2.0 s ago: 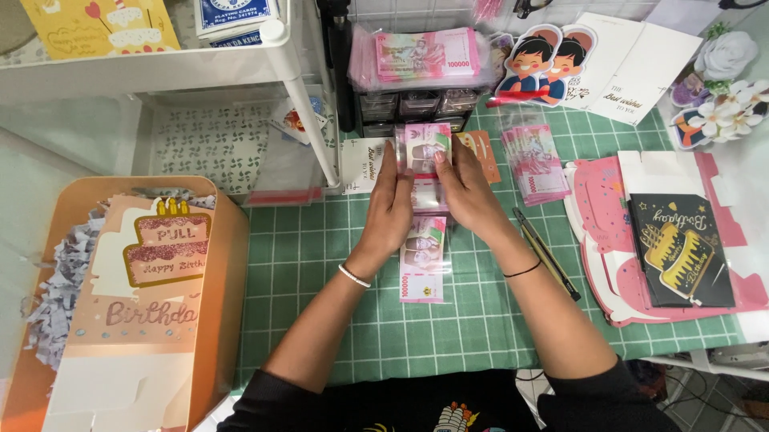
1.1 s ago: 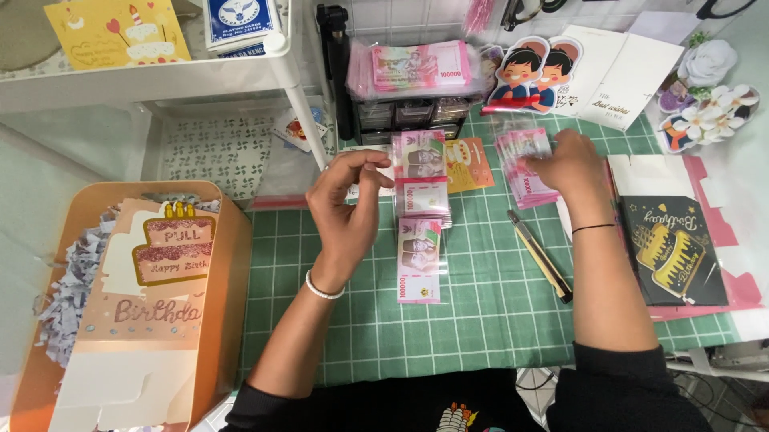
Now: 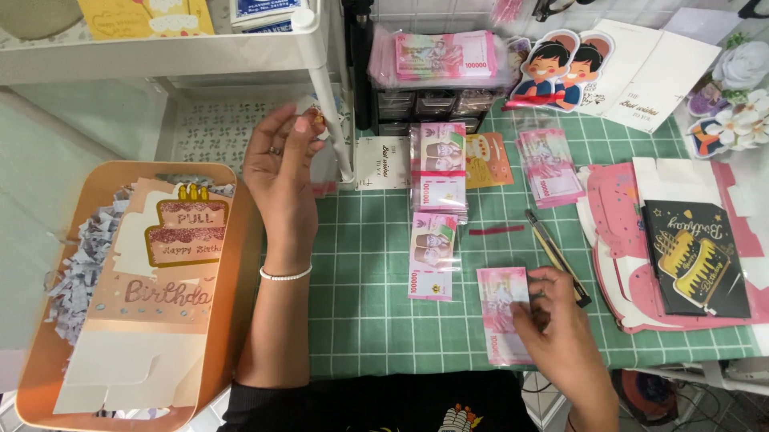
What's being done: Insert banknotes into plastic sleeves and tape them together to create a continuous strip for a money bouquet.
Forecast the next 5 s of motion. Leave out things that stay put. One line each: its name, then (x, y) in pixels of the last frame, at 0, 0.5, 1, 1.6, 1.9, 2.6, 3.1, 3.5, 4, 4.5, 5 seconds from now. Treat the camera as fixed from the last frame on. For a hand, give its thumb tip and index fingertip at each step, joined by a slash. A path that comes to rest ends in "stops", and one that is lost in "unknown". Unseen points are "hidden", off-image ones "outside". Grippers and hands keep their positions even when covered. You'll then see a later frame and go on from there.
pink banknote in clear sleeve with red strip: (505, 312) (503, 304) (525, 285) (514, 302) stops
yellow utility knife: (555, 254) (555, 254) (555, 254) (546, 229) (559, 206) (433, 157) (312, 121) (293, 129) (284, 126) stops
left hand: (298, 123)/(291, 111) (300, 128)/(294, 119) (299, 128)/(285, 111) (289, 126)/(299, 122) (293, 137)/(288, 126) (287, 133)/(287, 123) (282, 136)/(288, 127) stops
right hand: (516, 308)/(532, 276) (516, 297)/(525, 266) (516, 293)/(521, 275) (549, 238)/(558, 224) (554, 221)/(549, 211) (445, 170)/(474, 199) (335, 137)/(368, 146) (352, 124)/(340, 136) (342, 118)/(335, 130) (337, 117)/(334, 136) (340, 118)/(338, 137)

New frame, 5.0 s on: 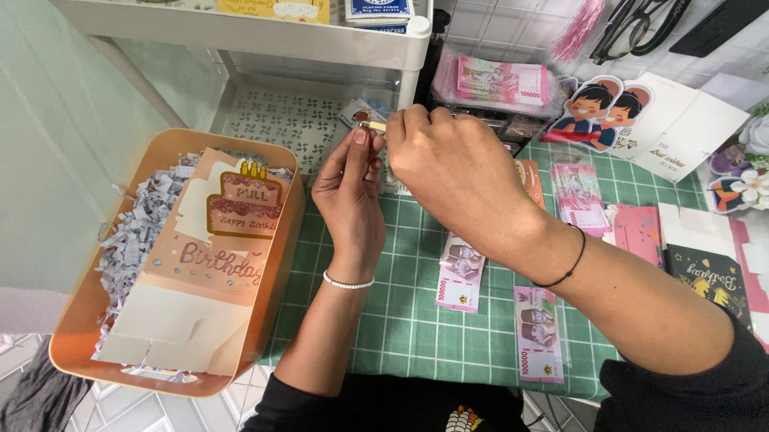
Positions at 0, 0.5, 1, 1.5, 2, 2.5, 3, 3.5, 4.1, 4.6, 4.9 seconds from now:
yellow utility knife: (376, 126) (384, 127) (391, 128) (422, 130) (572, 183) (398, 122) (376, 122) (377, 126) (388, 126) (420, 129) (435, 137)
right hand: (424, 126)/(418, 143) (434, 127)/(425, 137) (445, 126)/(436, 145) (480, 132)/(468, 134) (575, 194)/(578, 203) (433, 126)/(446, 149) (436, 123)/(422, 141) (433, 128)/(421, 140) (448, 131)/(431, 144) (485, 140)/(466, 153) (488, 145)/(480, 168)

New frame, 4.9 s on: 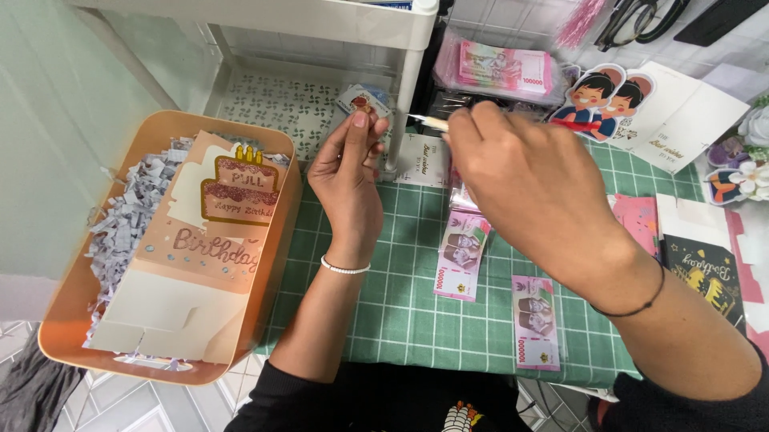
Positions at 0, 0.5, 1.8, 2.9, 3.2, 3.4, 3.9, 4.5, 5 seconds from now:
yellow utility knife: (435, 122) (371, 108) (391, 111) (396, 105) (548, 120) (626, 160) (637, 250) (748, 269) (748, 269)
left hand: (360, 121)/(366, 114) (359, 123)/(368, 115) (357, 121)/(367, 113) (359, 127)/(363, 118) (360, 129)/(362, 119) (370, 130)/(371, 120) (454, 179)/(472, 170) (527, 270)/(540, 257) (534, 264)/(542, 245)
right hand: (489, 131)/(480, 154) (432, 113)/(417, 123) (455, 111)/(441, 129) (423, 107)/(448, 129) (528, 126)/(527, 110) (613, 180)/(608, 176) (618, 257)/(628, 245) (549, 273)/(544, 266) (577, 280)/(577, 276)

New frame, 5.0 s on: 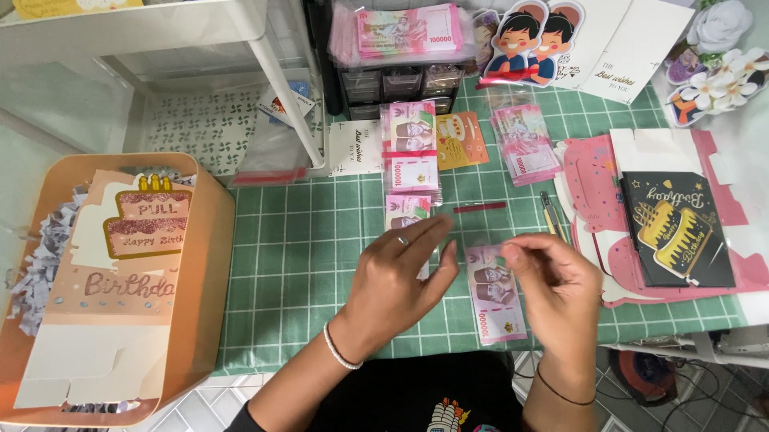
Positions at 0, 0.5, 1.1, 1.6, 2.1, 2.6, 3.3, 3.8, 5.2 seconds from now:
pink banknote in clear sleeve with red strip: (494, 292) (493, 290) (491, 216) (438, 134) (425, 128) (446, 155) (426, 152) (437, 147) (447, 95)
left hand: (449, 246)/(453, 225) (478, 230)/(480, 214) (507, 187)/(517, 134) (443, 87)/(440, 56) (433, 101)/(422, 71) (439, 100)/(442, 91) (424, 71)/(432, 55) (429, 100)/(424, 94) (414, 64)/(408, 60)
right hand: (511, 250)/(512, 246) (573, 247)/(576, 244) (597, 180)/(683, 124) (472, 65)/outside (482, 43)/outside (480, 39)/outside (465, 37)/outside (466, 41)/outside (466, 98)/(499, 15)

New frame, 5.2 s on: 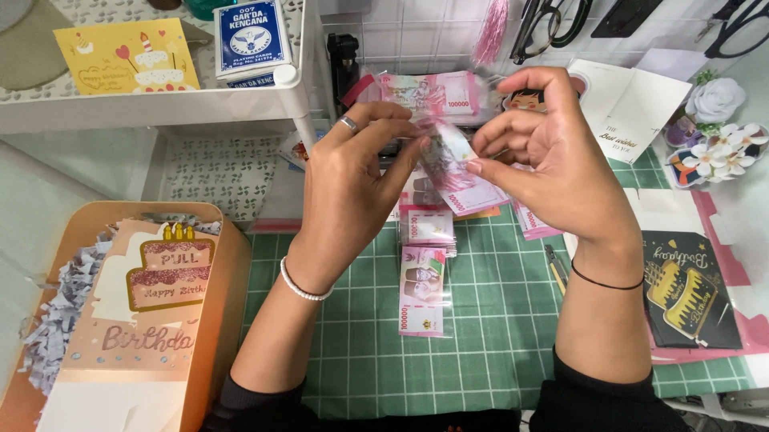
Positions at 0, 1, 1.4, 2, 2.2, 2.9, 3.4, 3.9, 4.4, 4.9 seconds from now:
pink banknote in clear sleeve with red strip: (454, 170) (454, 181) (450, 179) (449, 176) (444, 170) (447, 174) (446, 175) (451, 186) (448, 169) (437, 200)
left hand: (423, 139)/(418, 134) (419, 152)/(423, 151) (417, 149)/(429, 149) (419, 152)/(431, 155) (410, 149)/(434, 147) (418, 150)/(427, 150) (413, 160)/(421, 149) (431, 162)/(420, 150) (457, 157)/(405, 114) (435, 155)/(434, 157)
right hand: (470, 166)/(500, 99) (467, 169)/(484, 108) (461, 173)/(476, 113) (462, 172)/(472, 114) (462, 174)/(470, 116) (462, 174)/(473, 112) (464, 176)/(469, 113) (462, 174)/(468, 113) (454, 171)/(485, 89) (487, 142)/(581, 47)

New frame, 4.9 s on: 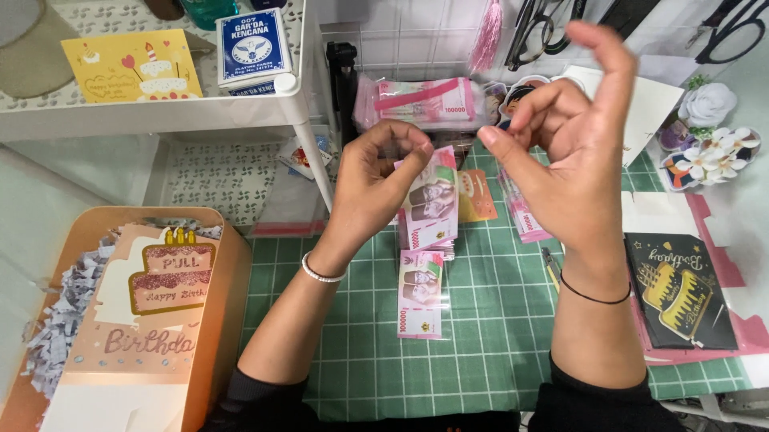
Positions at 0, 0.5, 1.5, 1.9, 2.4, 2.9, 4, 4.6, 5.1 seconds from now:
pink banknote in clear sleeve with red strip: (430, 192) (451, 214) (398, 257) (373, 240) (359, 240) (360, 242) (362, 243) (359, 243) (351, 240)
left hand: (428, 147)/(428, 149) (445, 167)/(446, 162) (401, 198)/(406, 192) (364, 185)/(368, 177) (352, 181)/(358, 174) (357, 185)/(362, 176) (361, 185)/(366, 175) (354, 180)/(359, 175) (357, 181)/(358, 174)
right hand: (477, 133)/(563, 40) (474, 173)/(562, 57) (429, 196)/(433, 185) (395, 183)/(397, 175) (371, 172)/(374, 166) (370, 172)/(372, 168) (369, 170)/(371, 167) (368, 172)/(371, 167) (377, 175)/(373, 167)

